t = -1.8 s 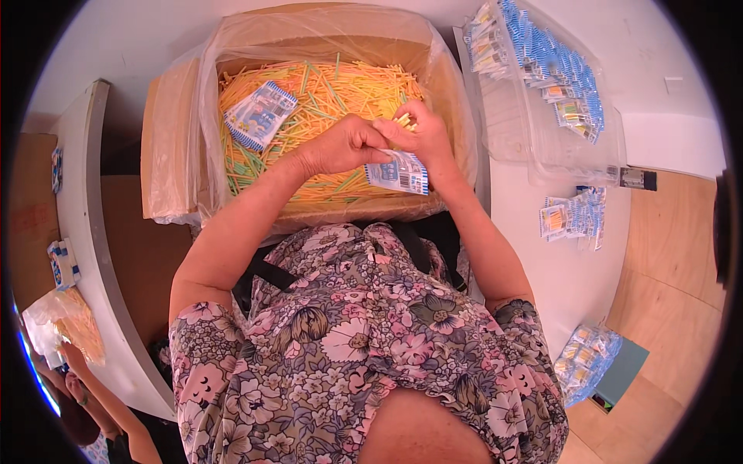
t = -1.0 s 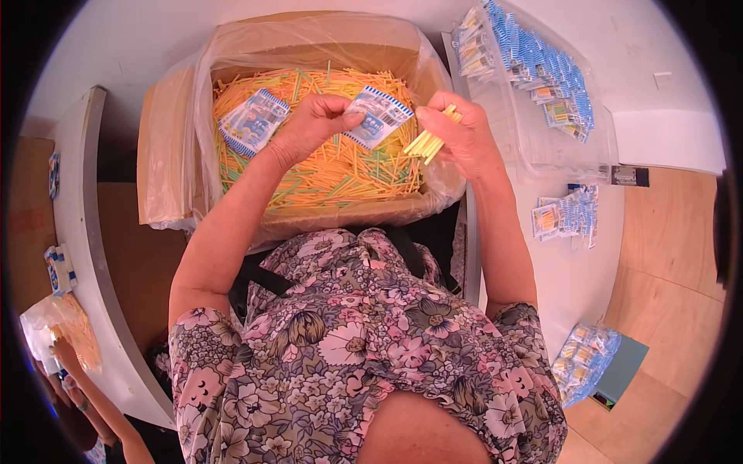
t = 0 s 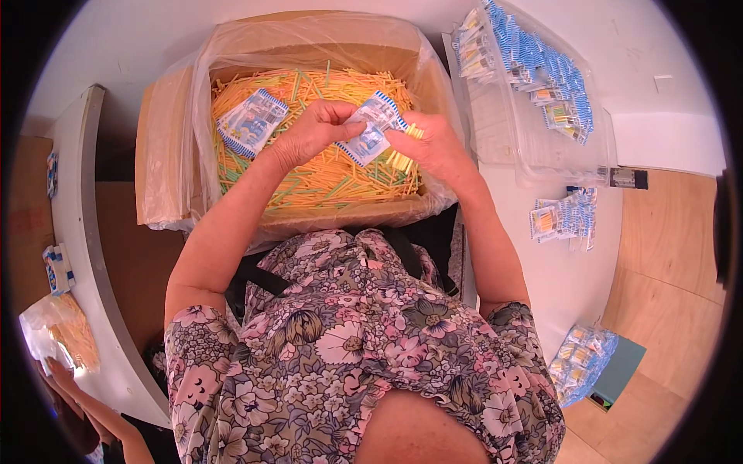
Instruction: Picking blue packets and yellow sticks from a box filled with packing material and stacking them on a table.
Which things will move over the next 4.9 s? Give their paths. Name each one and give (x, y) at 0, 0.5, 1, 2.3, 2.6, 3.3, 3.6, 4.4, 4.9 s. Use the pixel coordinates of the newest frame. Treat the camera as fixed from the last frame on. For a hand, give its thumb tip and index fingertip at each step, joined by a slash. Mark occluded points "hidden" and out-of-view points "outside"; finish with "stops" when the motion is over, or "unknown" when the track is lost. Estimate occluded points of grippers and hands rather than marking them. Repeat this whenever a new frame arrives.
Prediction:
blue and white packet: (371, 128) (374, 129) (376, 124) (401, 159) (444, 201) (533, 225) (543, 218) hidden hidden
bundle of yellow sticks: (405, 150) (398, 181) (432, 155) hidden hidden hidden hidden hidden hidden
left hand: (366, 126)/(374, 126) (360, 124)/(364, 127) (359, 129)/(363, 124) (375, 154)/(380, 151) (416, 195)/(426, 190) (522, 229)/(549, 193) (535, 226)/(565, 188) (550, 237)/(564, 197) (531, 240)/(553, 202)
right hand: (390, 137)/(392, 135) (384, 173)/(396, 173) (414, 131)/(421, 139) (426, 152)/(429, 144) (470, 208)/(482, 189) (572, 238)/(571, 238) (569, 224)/(568, 219) (555, 234)/(574, 215) (544, 235)/(565, 212)

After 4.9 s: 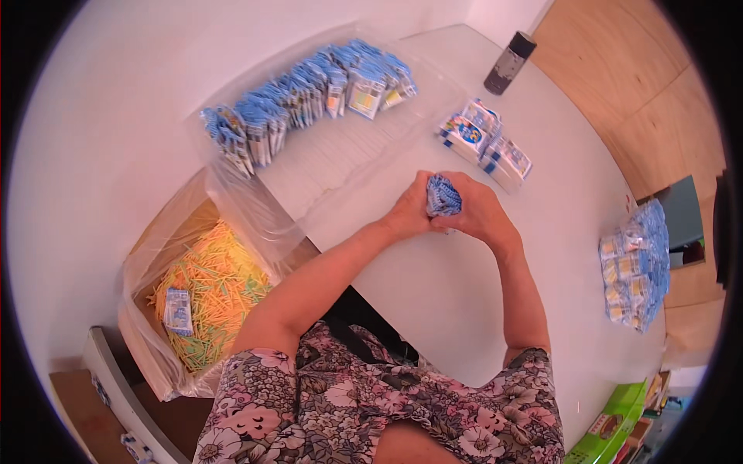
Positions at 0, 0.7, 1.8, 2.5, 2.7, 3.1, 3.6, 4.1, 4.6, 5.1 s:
stack of filled blue packets: (442, 196) (375, 102) (338, 113) stops
stack of empty blue packets: (178, 312) (178, 312) (178, 312) (178, 312) (178, 312) (191, 298) (182, 308) (185, 312) (155, 332) (155, 332)
bundle of yellow sticks: hidden hidden hidden hidden hidden hidden (227, 232) (217, 240) (196, 263) (195, 277)
left hand: (445, 231)/(436, 175) (327, 301)/(330, 271) (253, 274)/(248, 262) (273, 318)/(271, 303) (212, 314)/(209, 308) (190, 298)/(178, 290) (178, 299)/(172, 295) (187, 308)/(183, 302) (199, 283)/(205, 282) (183, 266)/(193, 261)
right hand: (438, 223)/(444, 178) (371, 96)/(386, 76) (348, 63)/(360, 21) (257, 236)/(262, 232) (260, 232)/(267, 227) (264, 228)/(271, 224) (229, 240)/(239, 244) (211, 244)/(216, 250) (202, 266)/(208, 269) (219, 289)/(226, 284)

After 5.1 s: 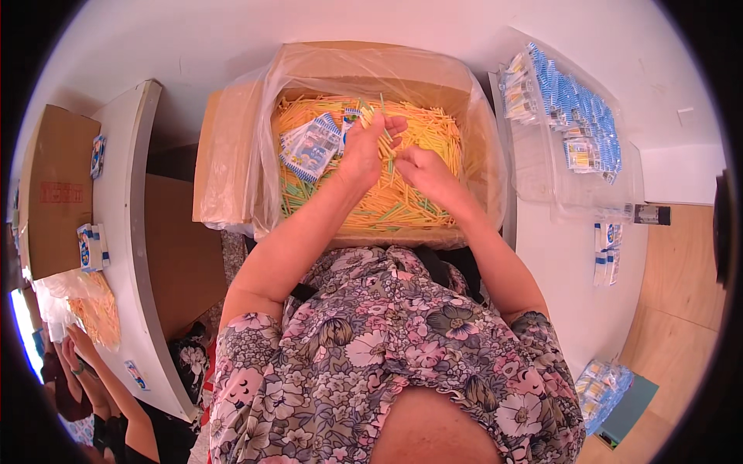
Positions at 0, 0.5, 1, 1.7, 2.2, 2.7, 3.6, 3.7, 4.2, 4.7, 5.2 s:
blue and white packet: (351, 124) (351, 124) (351, 124) (351, 124) (351, 124) (358, 134) (359, 133) (369, 116) (373, 139) (379, 126) (417, 147)
bundle of yellow sticks: (378, 131) (398, 147) (406, 145) (393, 136) (411, 162) (416, 181) (412, 192) (416, 195) (429, 187) (426, 188) (442, 202)
left hand: (379, 112)/(391, 117) (410, 133)/(416, 129) (426, 156)/(427, 156) (412, 144)/(414, 142) (420, 180)/(419, 159) (356, 138)/(350, 115) (354, 136)/(346, 114) (361, 129)/(355, 111) (365, 134)/(362, 130) (361, 121)/(359, 124) (407, 150)/(407, 151)
right hand: (398, 164)/(400, 165) (397, 172)/(392, 116) (421, 143)/(422, 141) (391, 172)/(393, 129) (414, 132)/(424, 146) (414, 178)/(422, 182) (412, 174)/(422, 178) (412, 174)/(420, 178) (420, 163)/(430, 174) (415, 166)/(429, 175) (436, 179)/(447, 185)

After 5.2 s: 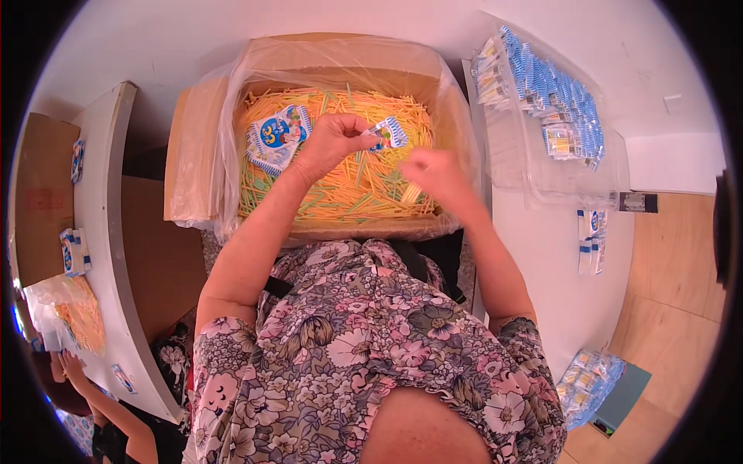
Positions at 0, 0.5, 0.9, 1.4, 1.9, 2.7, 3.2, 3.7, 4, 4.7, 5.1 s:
blue and white packet: (384, 136) (399, 152) (391, 142) (602, 233) (574, 250) (576, 256) stops
bundle of yellow sticks: (412, 190) (417, 140) hidden hidden hidden hidden hidden hidden hidden hidden hidden
blue and white packet: (280, 130) (280, 130) (280, 130) (286, 126) (268, 131) (291, 122) (290, 112) (393, 163) (390, 167) (384, 158) (372, 160)
bundle of yellow sticks: hidden hidden hidden hidden hidden hidden hidden (389, 111) (388, 126) (396, 121) (385, 117)
left hand: (373, 139)/(373, 140) (384, 153)/(390, 150) (383, 140)/(389, 144) (273, 129)/(268, 106) (258, 136)/(254, 112) (271, 123)/(270, 116) (287, 117)/(284, 111) (385, 164)/(390, 157) (385, 166)/(390, 159) (381, 150)/(384, 147) (380, 149)/(374, 148)
right hand: (405, 167)/(417, 173) (411, 108)/(421, 121) (408, 122)/(417, 121) (609, 237)/(611, 234) (587, 251)/(593, 249) (413, 132)/(412, 129) (411, 130)/(409, 126) (385, 129)/(390, 137) (383, 137)/(388, 144) (430, 119)/(415, 116) (392, 127)/(380, 132)

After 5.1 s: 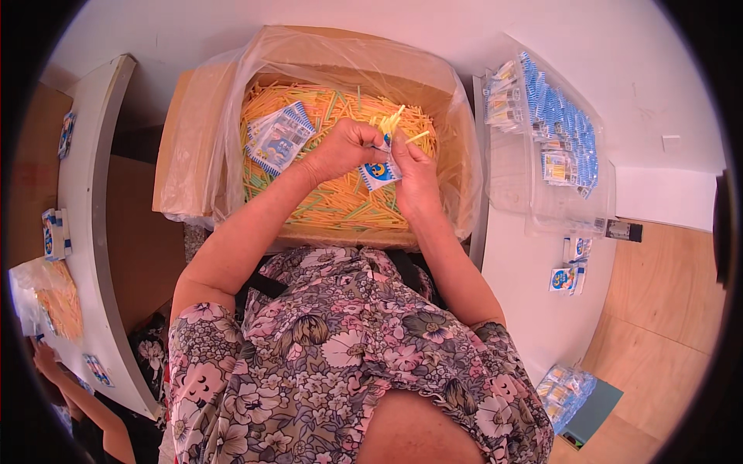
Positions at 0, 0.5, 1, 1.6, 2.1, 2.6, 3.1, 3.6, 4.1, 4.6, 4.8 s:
blue and white packet: (380, 171) (393, 179) (388, 177) (388, 185) (387, 178) (389, 184) (368, 139) (399, 199) (398, 158) stops
bundle of yellow sticks: (395, 126) (398, 141) (402, 128) (392, 143) (398, 137) (399, 142) (393, 209) (412, 159) (449, 171) (426, 195) (420, 191)
left hand: (386, 159)/(380, 157) (388, 172)/(390, 170) (384, 169)/(390, 161) (387, 180)/(390, 177) (388, 164)/(389, 163) (383, 174)/(388, 170) (368, 140)/(376, 136) (394, 197)/(402, 193) (392, 158)/(396, 161) (390, 152)/(395, 155) (391, 153)/(397, 153)
right hand: (401, 138)/(387, 141) (408, 122)/(400, 128) (387, 126)/(394, 131) (390, 120)/(398, 140) (414, 119)/(405, 147) (394, 119)/(401, 131) (387, 187)/(397, 192) (396, 152)/(410, 161) (448, 148)/(453, 159) (413, 171)/(415, 173) (410, 169)/(408, 166)

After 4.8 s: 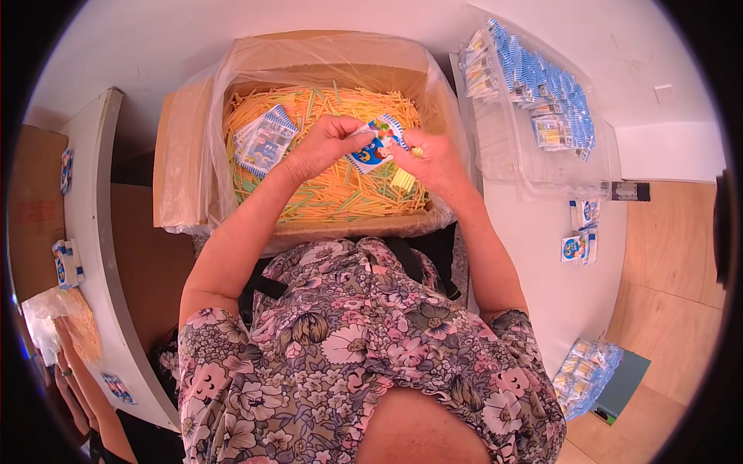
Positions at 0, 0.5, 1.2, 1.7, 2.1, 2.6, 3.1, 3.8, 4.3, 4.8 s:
blue and white packet: (376, 143) (377, 139) (375, 138) (549, 239) (567, 247) stops
bundle of yellow sticks: (406, 173) (424, 176) hidden hidden hidden hidden hidden hidden hidden hidden
blue and white packet: (267, 143) (267, 143) (267, 143) (291, 134) (280, 129) (274, 131) (272, 130) (376, 178) (380, 174) (360, 148)
bundle of yellow sticks: hidden hidden hidden hidden hidden hidden hidden (377, 128) (390, 133) (406, 174)
left hand: (372, 139)/(379, 139) (362, 141)/(368, 137) (364, 141)/(370, 141) (278, 134)/(272, 120) (257, 144)/(251, 118) (256, 119)/(251, 113) (261, 116)/(260, 110) (376, 163)/(383, 160) (374, 156)/(383, 152) (359, 138)/(359, 135)
right hand: (393, 152)/(392, 150) (402, 153)/(411, 163) (387, 114)/(395, 114) (565, 241)/(571, 233) (589, 242)/(601, 237) (412, 156)/(410, 154) (396, 135)/(396, 132) (374, 131)/(377, 136) (386, 119)/(394, 125) (391, 151)/(402, 158)

